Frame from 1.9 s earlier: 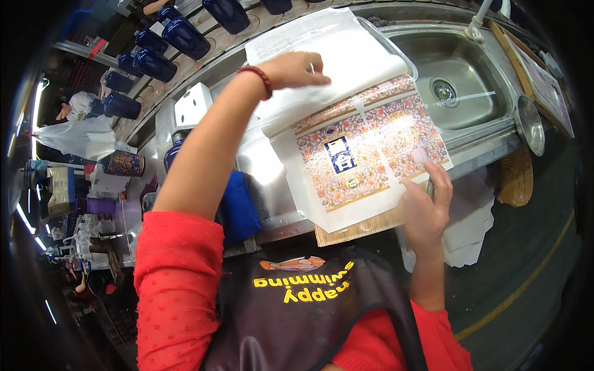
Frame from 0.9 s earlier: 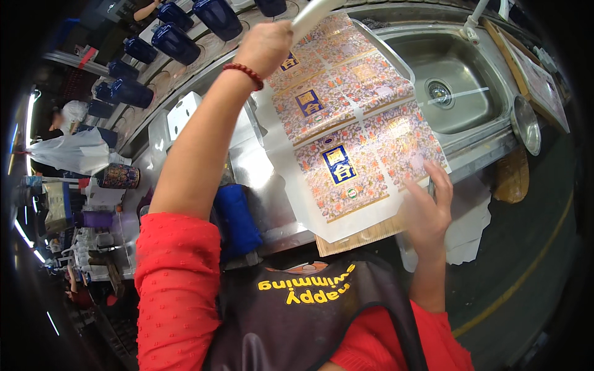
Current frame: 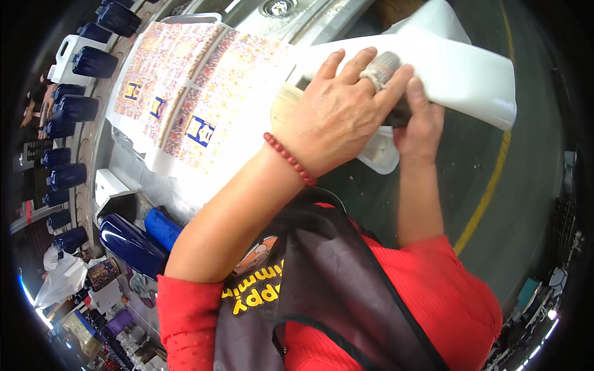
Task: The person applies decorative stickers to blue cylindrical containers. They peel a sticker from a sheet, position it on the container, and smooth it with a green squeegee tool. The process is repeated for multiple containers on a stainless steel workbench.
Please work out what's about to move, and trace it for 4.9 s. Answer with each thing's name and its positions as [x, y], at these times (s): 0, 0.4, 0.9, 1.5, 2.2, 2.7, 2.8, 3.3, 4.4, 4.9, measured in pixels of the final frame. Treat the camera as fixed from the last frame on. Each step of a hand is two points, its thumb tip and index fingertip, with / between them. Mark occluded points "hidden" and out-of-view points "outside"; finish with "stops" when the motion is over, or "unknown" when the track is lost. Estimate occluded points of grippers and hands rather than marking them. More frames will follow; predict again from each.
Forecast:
white protective paper sheet: [436, 67] [366, 84] hidden hidden hidden hidden hidden hidden hidden hidden
floral sticker with blue and gold label: [135, 83] [135, 83] [135, 83] [135, 83] [131, 89] [74, 126] [64, 132] [140, 82] [90, 281] [105, 293]
green squeegee: [397, 113] [346, 134] hidden hidden hidden hidden hidden hidden hidden hidden
left hand: [365, 102]/[402, 66] [222, 173]/[215, 124] [138, 279]/[125, 268] [163, 296]/[152, 289] [165, 283]/[156, 275] [162, 266]/[150, 258] [161, 268]/[149, 258] [184, 261]/[143, 256] [109, 267]/[64, 257] [111, 290]/[105, 280]
right hand: [413, 83]/[404, 62] [348, 114]/[343, 113] [209, 47]/[190, 52] [139, 76]/[130, 69] [123, 71]/[120, 68] [75, 85]/[73, 85] [66, 87]/[62, 87] [137, 53]/[147, 42] [77, 238]/[68, 240] [92, 262]/[81, 264]

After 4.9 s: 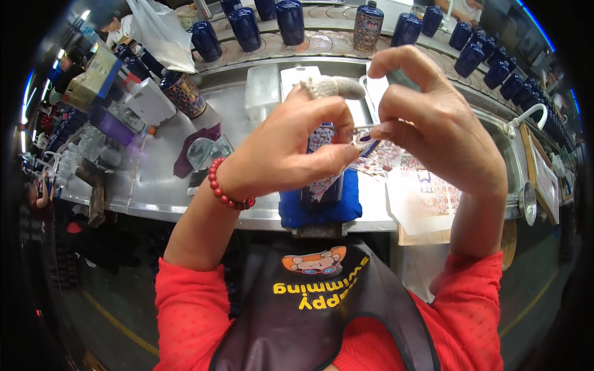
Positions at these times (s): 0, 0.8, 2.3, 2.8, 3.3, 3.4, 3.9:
floral sticker with blue and gold label: [348, 148] [323, 156] [322, 150] stops
left hand: [351, 158]/[341, 139] [297, 123]/[299, 128] [322, 160]/[304, 118] [313, 177]/[299, 120] [312, 192]/[301, 122] [312, 192]/[301, 121] [310, 189]/[294, 119]
right hand: [378, 126]/[398, 119] [342, 124]/[350, 128] [334, 162]/[343, 122] [337, 182]/[342, 127] unknown

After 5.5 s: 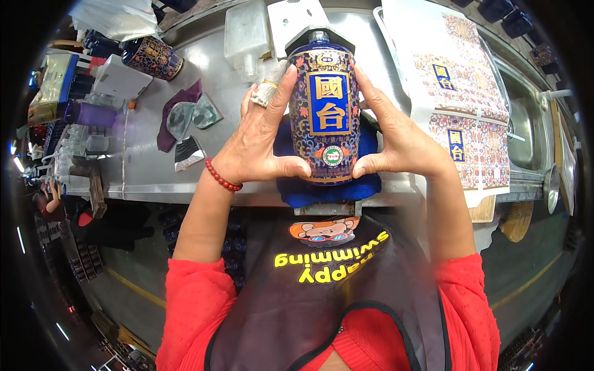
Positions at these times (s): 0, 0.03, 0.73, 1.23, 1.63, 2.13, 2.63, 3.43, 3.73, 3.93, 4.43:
floral sticker with blue and gold label: [327, 113] [327, 113] [326, 116] [326, 116] [327, 115] [326, 113] [313, 115] [309, 116] [311, 110] stops
green squeegee: hidden hidden [312, 86] [370, 100] [380, 82] [373, 139] [357, 92] [387, 75] [379, 115] [372, 141] [369, 168]
left hand: [312, 179]/[293, 70] [312, 178]/[293, 70] [315, 178]/[286, 74] [312, 140]/[284, 64] [295, 123]/[283, 61] [342, 204]/[291, 87] [332, 184]/[284, 109] [332, 185]/[282, 107] [331, 189]/[326, 121] [328, 183]/[331, 126] [323, 178]/[342, 144]
right hand: [353, 182]/[354, 69] [352, 182]/[354, 69] [322, 83]/[313, 77] [368, 79]/[364, 80] [380, 60]/[378, 61] [365, 136]/[362, 119] [374, 107]/[354, 62] [388, 83]/[387, 49] [391, 103]/[392, 60] [367, 162]/[349, 129] [365, 187]/[347, 157]

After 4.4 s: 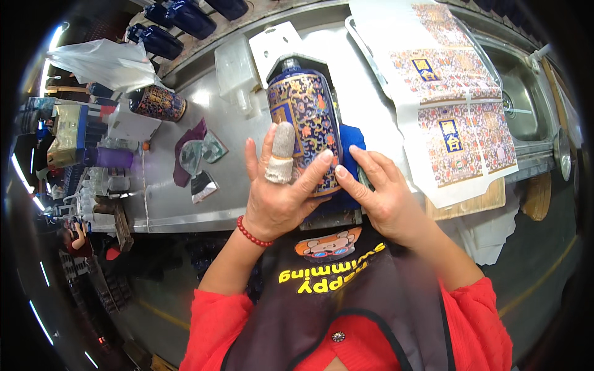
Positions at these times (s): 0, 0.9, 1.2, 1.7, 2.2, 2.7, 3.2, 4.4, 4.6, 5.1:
floral sticker with blue and gold label: [300, 130] [297, 131] [297, 135] [301, 131] [301, 133] [294, 132] [304, 133] [316, 130] [317, 130] [323, 127]
green squeegee: [363, 176] [361, 131] [368, 119] [338, 198] [370, 189] [364, 166] [380, 167] [356, 185] [347, 212] [370, 176]
left hand: [323, 193]/[330, 158] [324, 191]/[342, 177] [327, 191]/[267, 135] [325, 192]/[276, 131] [306, 189]/[273, 127] [329, 192]/[276, 136] [327, 201]/[285, 130] [311, 187]/[275, 128] [311, 190]/[276, 130] [329, 198]/[307, 158]
right hand: [364, 194]/[338, 170] [359, 114]/[356, 108] [365, 104]/[365, 98] [361, 208]/[345, 202] [372, 194]/[370, 185] [353, 156]/[358, 148] [379, 157]/[380, 151] [362, 189]/[356, 177] [363, 212]/[348, 203] [367, 172]/[370, 162]

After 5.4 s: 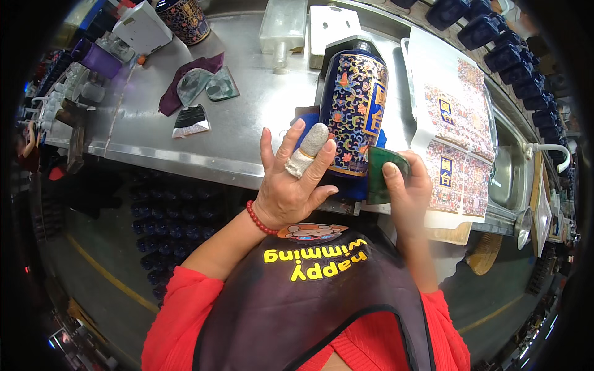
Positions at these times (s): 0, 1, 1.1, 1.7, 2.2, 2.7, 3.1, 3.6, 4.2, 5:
green squeegee: [384, 174] [387, 176] [387, 177] [385, 177] [386, 176] [386, 155] [356, 189] [362, 165] [397, 144] [390, 111]
left hand: [335, 190]/[331, 142] [377, 168]/[343, 80] [380, 162]/[343, 77] [372, 125]/[334, 58] [362, 105]/[330, 52] [307, 137]/[305, 90] [337, 181]/[310, 112] [335, 175]/[316, 108] [356, 162]/[315, 96] [356, 165]/[316, 99]
right hand: [385, 164]/[389, 160] [386, 168]/[391, 165] [385, 169]/[390, 164] [384, 168]/[388, 167] [388, 164]/[392, 158] [373, 161]/[380, 142] [363, 201]/[359, 190] [364, 186]/[367, 168] [404, 136]/[402, 122] [396, 94]/[396, 74]

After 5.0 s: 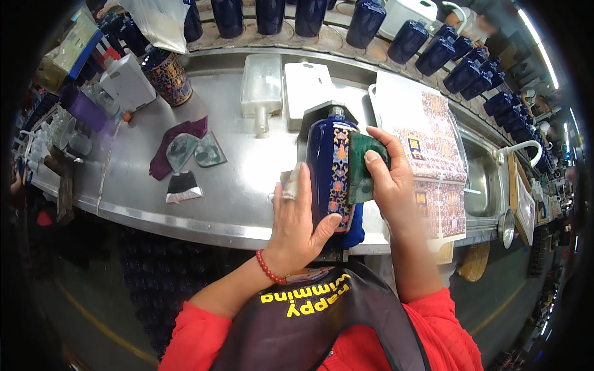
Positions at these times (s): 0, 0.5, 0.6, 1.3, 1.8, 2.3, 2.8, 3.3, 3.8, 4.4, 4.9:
floral sticker with blue and gold label: [342, 178] [341, 178] [340, 179] [346, 173] [339, 175] [342, 176] [336, 179] [337, 177] [339, 178] [327, 178] [319, 176]
green squeegee: [365, 167] [366, 153] [357, 151] [343, 211] [362, 229] [364, 199] [334, 123] [362, 168] [351, 154] [344, 237] [374, 136]
left hand: [340, 219]/[299, 165] [344, 233]/[300, 167] [345, 239]/[300, 169] [331, 227]/[304, 174] [337, 251]/[324, 194] [349, 199]/[317, 128] [299, 172]/[298, 139] [322, 163]/[308, 121] [338, 184]/[307, 126] [328, 231]/[301, 173] [325, 228]/[301, 171]
right hand: [369, 152]/[367, 132] [368, 132]/[364, 118] [361, 131]/[358, 117] [355, 222]/[348, 203] [363, 232]/[364, 222] [368, 192]/[366, 189] [339, 144]/[338, 134] [365, 167]/[367, 156] [351, 151]/[351, 137] [349, 238]/[347, 226] [374, 138]/[378, 131]

